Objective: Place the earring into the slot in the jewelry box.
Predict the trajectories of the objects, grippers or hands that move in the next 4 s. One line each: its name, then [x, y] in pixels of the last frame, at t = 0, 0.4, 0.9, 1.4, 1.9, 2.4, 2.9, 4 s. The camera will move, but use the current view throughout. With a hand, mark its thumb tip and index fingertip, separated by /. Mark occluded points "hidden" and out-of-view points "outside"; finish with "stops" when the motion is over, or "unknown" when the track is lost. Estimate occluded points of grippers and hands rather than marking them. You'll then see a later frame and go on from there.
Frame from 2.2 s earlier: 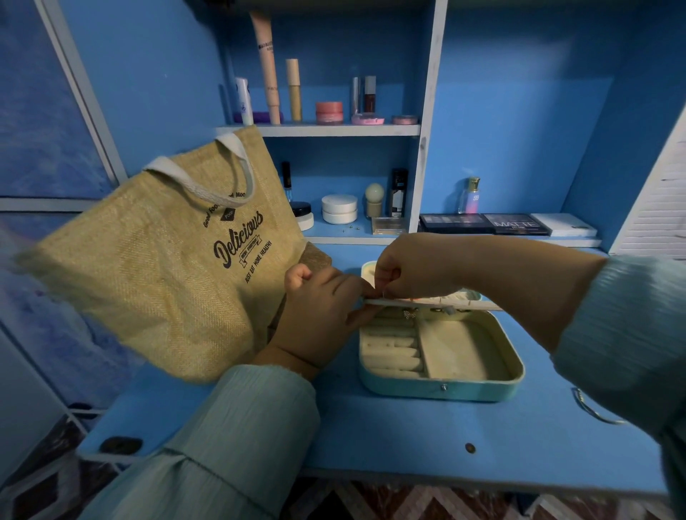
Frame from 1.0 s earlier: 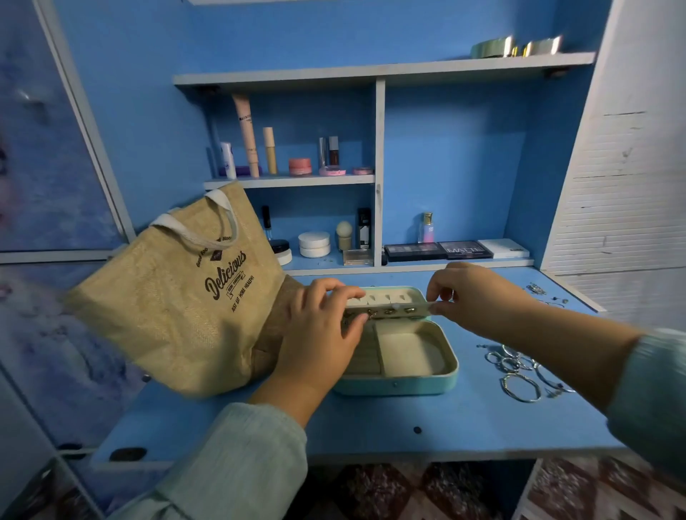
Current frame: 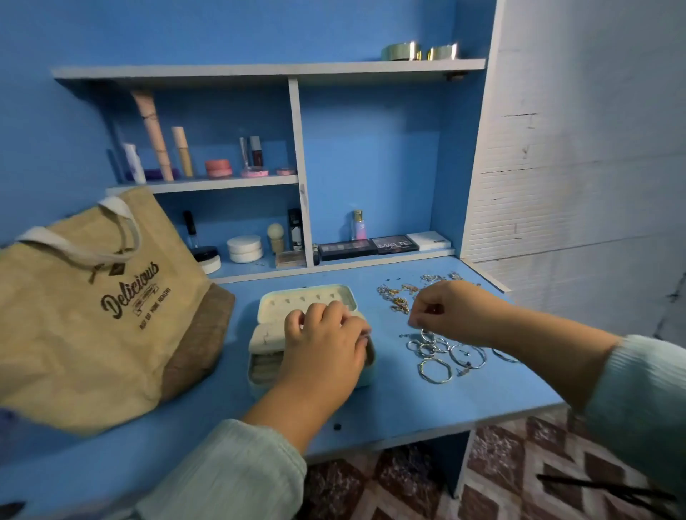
left hand: [358, 347]/[362, 341] [432, 372]/[434, 359] [473, 337]/[477, 330] [471, 335]/[469, 336] [469, 333]/[468, 339] [468, 331]/[470, 335] [468, 332]/[467, 334] [354, 336]/[364, 322]
right hand: [409, 319]/[415, 323] [482, 343]/[479, 348] [494, 349]/[491, 346] [511, 332]/[504, 338] [556, 335]/[541, 335] [536, 348]/[527, 349] [530, 345]/[524, 346] [368, 320]/[365, 330]

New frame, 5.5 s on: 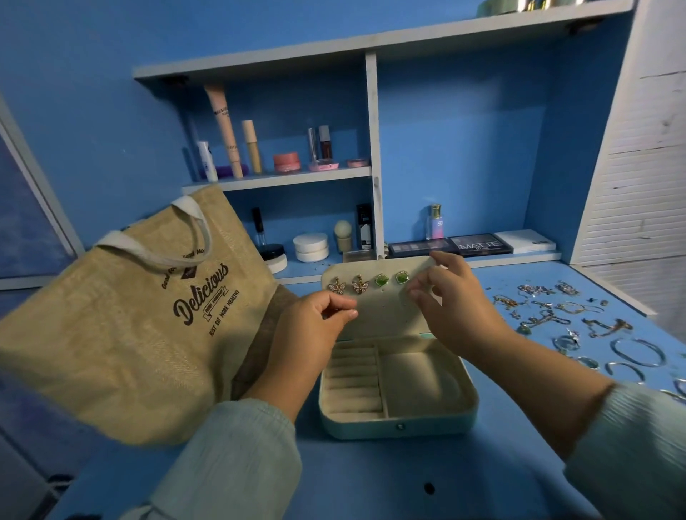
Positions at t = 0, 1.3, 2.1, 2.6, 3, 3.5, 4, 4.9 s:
small silver stud earring: [356, 309] [363, 303] [362, 299] [363, 299] [362, 298] [364, 296] [359, 289] [363, 290]
left hand: [356, 308]/[358, 301] [357, 301]/[360, 294] [354, 298]/[354, 290] [353, 301]/[352, 292] [352, 303]/[349, 293] [354, 295]/[354, 286] [352, 285]/[352, 276] [357, 289]/[353, 279]

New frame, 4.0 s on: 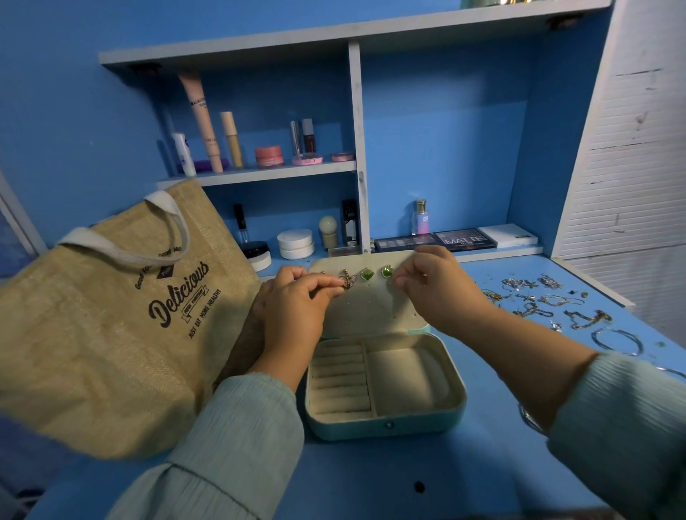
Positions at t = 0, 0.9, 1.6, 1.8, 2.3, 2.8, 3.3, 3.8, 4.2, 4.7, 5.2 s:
cream earring panel of the jewelry box: [367, 296] [368, 295] [367, 295] [369, 296] [372, 316] [373, 335] [381, 341] stops
left hand: [338, 282]/[338, 273] [343, 286]/[339, 276] [351, 287]/[311, 249] [354, 290]/[321, 259] [354, 314]/[333, 307] [348, 332]/[329, 334] [346, 337]/[329, 342] [340, 339]/[327, 343] [347, 337]/[328, 330] [344, 337]/[324, 322] [347, 337]/[330, 323]
right hand: [398, 277]/[391, 281] [397, 274]/[389, 279] [399, 279]/[391, 284] [401, 271]/[392, 276] [383, 252]/[378, 261] [353, 310]/[349, 321] [348, 323]/[343, 330] stops

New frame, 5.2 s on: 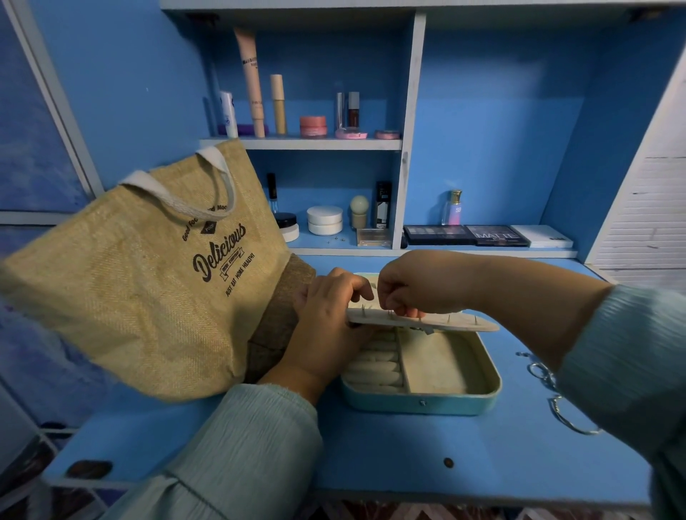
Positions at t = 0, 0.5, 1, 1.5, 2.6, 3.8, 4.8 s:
left hand: [386, 312]/[371, 296] [383, 316]/[382, 287] [383, 314]/[381, 284] [385, 313]/[383, 284] [387, 313]/[383, 283] [387, 310]/[370, 304] [388, 312]/[378, 285]

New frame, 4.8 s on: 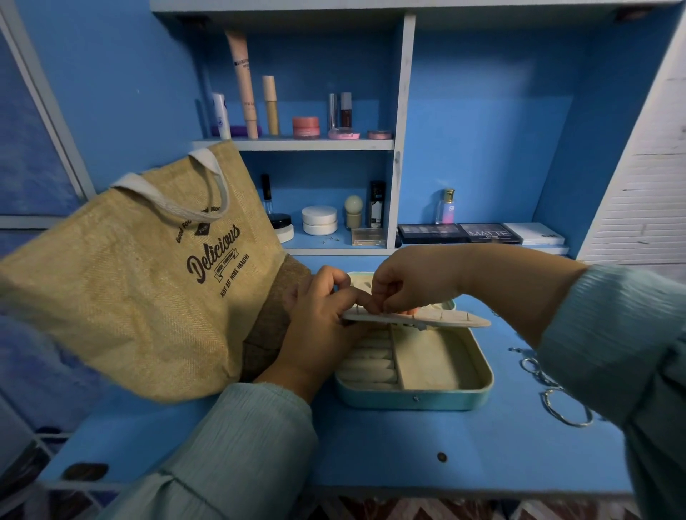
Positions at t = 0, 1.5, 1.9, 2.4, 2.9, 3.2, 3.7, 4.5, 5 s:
cream earring panel of the jewelry box: [415, 317] [407, 295] [427, 308] [443, 337] stops
left hand: [381, 310]/[371, 283] [391, 312]/[371, 257] [442, 304]/[430, 309] [484, 314]/[472, 314] [515, 284]/[499, 290] [482, 267]/[484, 258] [485, 270]/[484, 274] [467, 265]/[471, 272] [465, 264]/[472, 275]
right hand: [377, 304]/[372, 307] [455, 278]/[441, 279] [467, 306]/[471, 304] [517, 307]/[531, 315] [599, 296]/[586, 302] [587, 294]/[568, 293] [583, 295]/[565, 298] [569, 274]/[558, 269] [566, 272]/[562, 277]

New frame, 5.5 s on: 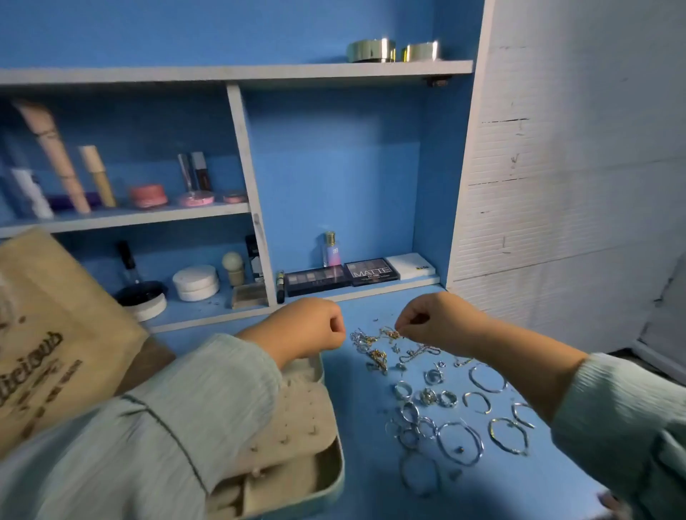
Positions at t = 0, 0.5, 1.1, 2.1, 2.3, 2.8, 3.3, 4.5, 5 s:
cream earring panel of the jewelry box: [279, 427] [263, 423] [261, 387] [264, 352] [262, 352] [261, 352] [258, 357] [259, 383] [253, 399]
small pearl stud earring: [397, 331] [303, 421] hidden [256, 359] [248, 363] [250, 361] [252, 362] [253, 400] [251, 419]
left hand: [337, 333]/[340, 338] [260, 392]/[269, 394] [224, 380]/[240, 380] [223, 307]/[234, 303] [224, 307]/[233, 305] [223, 311]/[232, 308] [221, 317]/[233, 315] [251, 376]/[258, 371] [261, 388]/[269, 385]
right hand: [402, 327]/[397, 332] [312, 421]/[301, 433] [280, 432]/[268, 424] [256, 358]/[256, 347] [251, 358]/[252, 348] [250, 356]/[253, 346] [258, 360]/[283, 352] [258, 391]/[290, 373] [256, 409]/[288, 388]

